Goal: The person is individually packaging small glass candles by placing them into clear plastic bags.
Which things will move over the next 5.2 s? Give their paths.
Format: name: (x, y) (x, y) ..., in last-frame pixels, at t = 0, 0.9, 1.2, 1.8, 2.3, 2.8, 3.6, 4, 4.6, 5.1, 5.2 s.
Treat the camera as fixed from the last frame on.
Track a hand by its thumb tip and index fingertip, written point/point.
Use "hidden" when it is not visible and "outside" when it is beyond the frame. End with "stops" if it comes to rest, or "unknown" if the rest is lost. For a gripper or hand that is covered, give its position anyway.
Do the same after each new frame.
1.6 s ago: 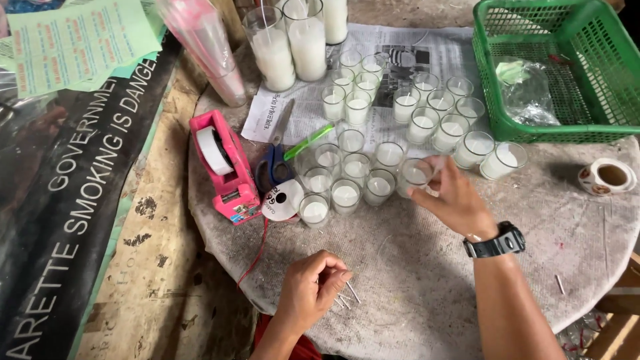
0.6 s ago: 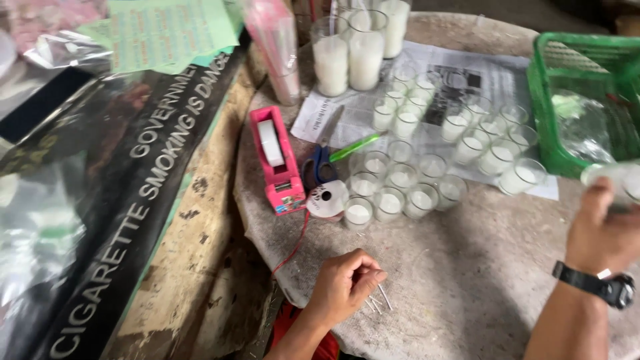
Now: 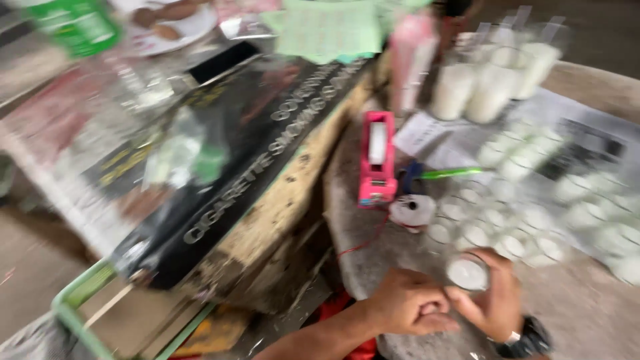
small white glass candle: (467, 274) (468, 268) (466, 268) (476, 262) (482, 263) (470, 262) (453, 266) (457, 269) (451, 269) (444, 268) (445, 267)
clear plastic wrapper: hidden hidden (266, 84) (262, 47) (453, 355) (435, 274) (433, 265) (426, 257) (423, 255) (443, 254) (444, 254)
left hand: (459, 322)/(439, 307) (257, 92)/(253, 100) (247, 106)/(249, 106) (235, 48)/(245, 49) (496, 335)/(486, 336) (433, 231)/(432, 244) (419, 238)/(420, 246) (406, 226)/(408, 237) (394, 225)/(391, 235) (460, 300)/(457, 228) (453, 292)/(454, 220)
right hand: (448, 289)/(463, 254) (453, 284)/(479, 248) (451, 283)/(474, 245) (471, 271)/(467, 244) (511, 264)/(469, 233) (531, 270)/(459, 235) (479, 273)/(439, 245) (499, 265)/(440, 242) (471, 279)/(437, 242) (459, 281)/(432, 255) (465, 279)/(435, 240)

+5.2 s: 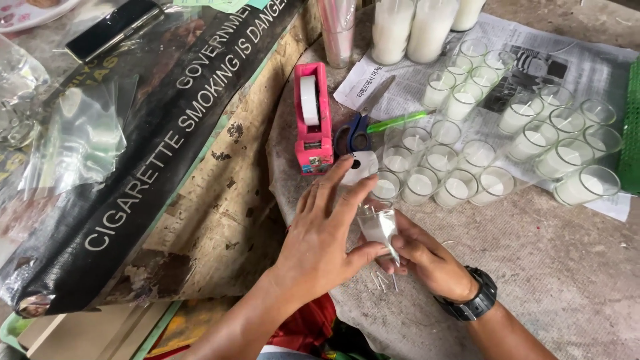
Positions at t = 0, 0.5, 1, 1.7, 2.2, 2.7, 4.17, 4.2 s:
clear plastic wrapper: (372, 215) (372, 214) (368, 214) (365, 214) (355, 209) (365, 212) (372, 226) (372, 226)
left hand: (386, 254)/(373, 178) (381, 242)/(369, 168) (376, 236)/(365, 167) (369, 224)/(345, 155) (313, 129)/(310, 131) (314, 155)/(315, 158) (388, 236)/(379, 218) (388, 237)/(377, 223)
right hand: (393, 239)/(366, 201) (399, 244)/(365, 202) (393, 249)/(360, 204) (384, 245)/(361, 213) (383, 240)/(364, 229) (385, 240)/(366, 233) (383, 256)/(367, 247) (384, 256)/(370, 250)

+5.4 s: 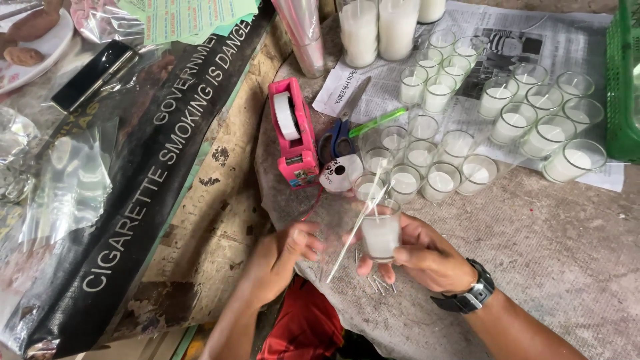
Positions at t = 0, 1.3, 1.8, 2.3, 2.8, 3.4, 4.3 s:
small white glass candle: (381, 231) (386, 228) (383, 231) (379, 226) (376, 229) (379, 228) (368, 235)
clear plastic wrapper: (362, 215) (347, 207) (350, 202) (345, 200) (345, 204) stops
left hand: (300, 234)/(319, 228) (294, 225)/(295, 207) (295, 224)/(288, 219) (298, 221)/(296, 214) (307, 223)/(304, 219) (324, 244)/(329, 225) (327, 232)/(326, 229)
right hand: (393, 255)/(364, 226) (405, 222)/(361, 213) (403, 226)/(361, 214) (404, 224)/(363, 217) (390, 228)/(357, 215) (382, 231)/(370, 217) (381, 235)/(358, 216)

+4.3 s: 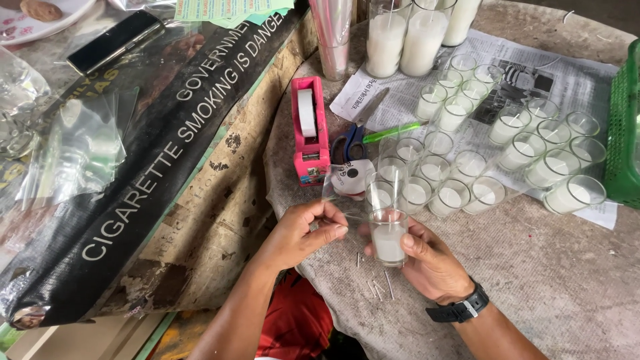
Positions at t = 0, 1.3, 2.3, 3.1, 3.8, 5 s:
small white glass candle: (389, 238) (392, 231) (384, 229) (409, 222) (418, 215) (409, 218)
clear plastic wrapper: (370, 208) (385, 204) (373, 205) (399, 199) (410, 190) (400, 194)
left hand: (345, 231)/(344, 228) (374, 247)/(367, 247) (377, 242)/(364, 253) (326, 182)/(319, 191) (312, 138)/(307, 145) (391, 250)/(377, 254)
right hand: (405, 239)/(379, 219) (396, 236)/(376, 211) (389, 247)/(373, 226) (404, 235)/(393, 215) (413, 229)/(406, 204) (412, 234)/(394, 215)

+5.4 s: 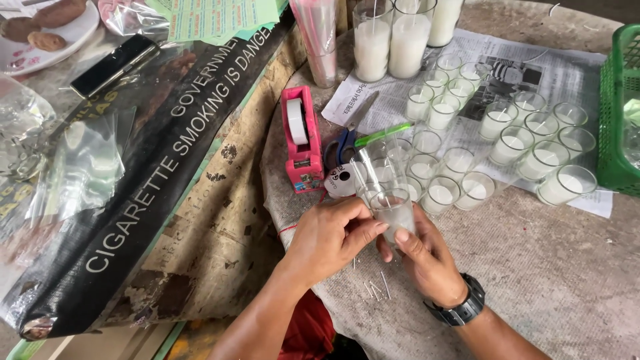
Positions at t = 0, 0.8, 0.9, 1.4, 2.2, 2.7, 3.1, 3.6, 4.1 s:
small white glass candle: (394, 215) (410, 215) (410, 215) (398, 216) (398, 228) (523, 204) (449, 207) stops
small white glass candle: (565, 186) (565, 186) (565, 186) (565, 186) (565, 186) (565, 186) (565, 186) (565, 185) (468, 219)
clear plastic wrapper: (385, 192) (399, 189) (398, 189) (387, 193) (386, 205) (519, 204) (471, 209) stops
left hand: (384, 225)/(359, 232) (394, 233)/(372, 237) (392, 236)/(374, 238) (394, 236)/(371, 233) (385, 239)/(361, 237) (379, 285)/(376, 274) (370, 281)/(368, 278) (368, 281)/(365, 276) (339, 288)/(342, 280)
right hand: (399, 234)/(380, 211) (403, 233)/(394, 206) (404, 231)/(392, 203) (414, 224)/(394, 197) (427, 219)/(383, 219) (512, 223)/(535, 198) (478, 218)/(495, 201) (547, 190)/(578, 184) (445, 222)/(451, 191)

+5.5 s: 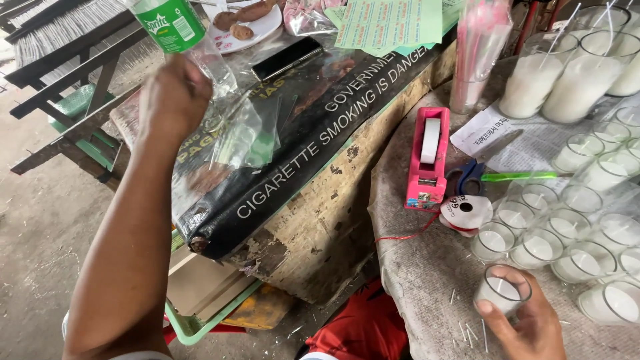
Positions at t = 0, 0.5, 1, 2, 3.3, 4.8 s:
small white glass candle: (501, 292) (519, 286) (511, 294) (499, 277) (487, 284) (484, 272)
clear plastic wrapper: (222, 125) (456, 285) (536, 290) (467, 252) (474, 267) (475, 263)
left hand: (200, 92)/(201, 86) (444, 294)/(464, 297) (463, 227)/(473, 227) (407, 211)/(410, 213) (412, 172)/(403, 169) (494, 295)/(483, 290)
right hand: (481, 303)/(492, 274) (544, 288)/(502, 263) (539, 289)/(490, 267) (563, 290)/(486, 250) (500, 295)/(475, 264) (487, 299)/(468, 264)

